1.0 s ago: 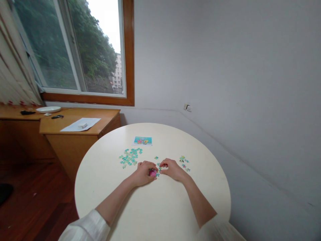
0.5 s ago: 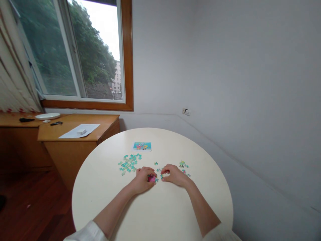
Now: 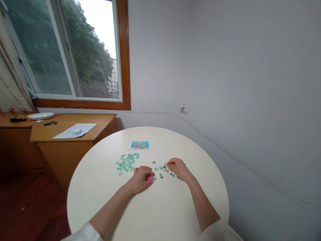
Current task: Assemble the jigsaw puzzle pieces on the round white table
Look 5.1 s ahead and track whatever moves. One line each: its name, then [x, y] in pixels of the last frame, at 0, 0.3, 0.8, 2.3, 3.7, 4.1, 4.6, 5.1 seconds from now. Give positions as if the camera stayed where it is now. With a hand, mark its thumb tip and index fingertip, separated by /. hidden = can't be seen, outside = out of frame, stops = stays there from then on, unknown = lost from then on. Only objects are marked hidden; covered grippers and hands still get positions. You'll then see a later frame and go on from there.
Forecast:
right hand: [168, 166]/[167, 167] [171, 165]/[168, 166] [174, 162]/[170, 163] [187, 162]/[183, 161] [185, 169]/[186, 169] [184, 175]/[184, 173] [184, 174]/[183, 174] [175, 164]/[174, 166]

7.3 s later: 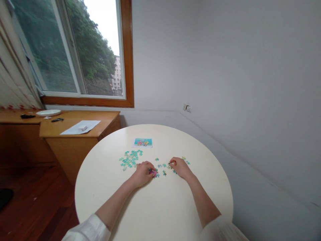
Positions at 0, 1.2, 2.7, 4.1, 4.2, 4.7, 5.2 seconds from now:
left hand: [154, 174]/[156, 172] [154, 174]/[156, 172] [154, 173]/[156, 172] [149, 169]/[153, 169] stops
right hand: [171, 164]/[169, 164] [179, 163]/[175, 162] [177, 167]/[175, 165] [177, 166]/[175, 168] [178, 167]/[176, 169] [181, 169]/[179, 170] [186, 162]/[182, 162]

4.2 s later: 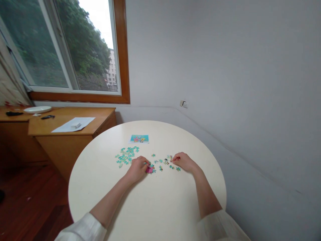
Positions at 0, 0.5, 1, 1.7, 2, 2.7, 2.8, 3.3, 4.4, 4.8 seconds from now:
right hand: [174, 163]/[173, 164] [177, 164]/[175, 165] [182, 157]/[179, 157] [185, 155]/[182, 155] [188, 157]/[183, 155] [186, 159]/[184, 158] [187, 159]/[184, 158] [188, 159]/[184, 158] [176, 156]/[173, 156] [171, 156]/[170, 156]

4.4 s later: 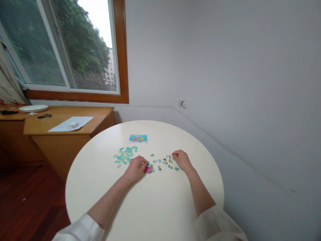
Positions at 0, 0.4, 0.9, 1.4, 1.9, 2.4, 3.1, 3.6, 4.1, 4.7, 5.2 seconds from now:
left hand: [144, 164]/[148, 165] [144, 164]/[148, 165] [144, 164]/[146, 166] [161, 187]/[162, 188] [165, 195]/[164, 196] [165, 196]/[165, 198] [165, 195]/[164, 197] stops
right hand: [174, 155]/[172, 156] [170, 156]/[168, 156] [170, 157]/[168, 156] [171, 157]/[168, 156] [170, 157]/[167, 156] [169, 157]/[166, 157] [169, 157]/[165, 157] [170, 157]/[166, 157] [176, 155]/[170, 156] [177, 156]/[173, 157] [181, 155]/[177, 155]

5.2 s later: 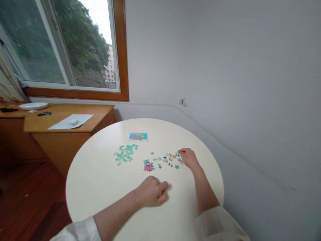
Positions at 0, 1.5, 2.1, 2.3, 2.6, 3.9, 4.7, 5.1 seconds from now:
right hand: [182, 153]/[178, 153] [176, 153]/[171, 153] [168, 155]/[164, 155] [168, 155]/[164, 155] [168, 155]/[164, 155] [170, 155]/[166, 156] [163, 164]/[161, 161] [161, 168]/[159, 164]

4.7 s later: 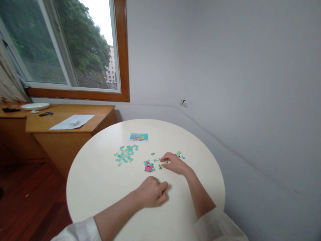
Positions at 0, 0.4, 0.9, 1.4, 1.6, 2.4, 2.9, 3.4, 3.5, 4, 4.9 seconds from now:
small green jigsaw piece: [160, 167] [160, 166] [160, 165] [155, 162] [153, 163] [145, 156] [145, 157] [144, 157] [144, 157] [145, 158] [146, 159]
left hand: [165, 191]/[163, 193] [164, 191]/[163, 193] [163, 191]/[163, 193] [154, 163]/[154, 164] [155, 163]/[154, 167] [144, 156]/[144, 160] [145, 156]/[144, 161] stops
right hand: [164, 165]/[161, 162] [161, 169]/[159, 165] [162, 169]/[159, 165] [155, 162]/[156, 160] [153, 163]/[154, 161] [156, 161]/[156, 160] [156, 162]/[156, 161] [156, 162]/[156, 160] [156, 162]/[156, 160] [156, 162]/[155, 160] [152, 160]/[151, 160]

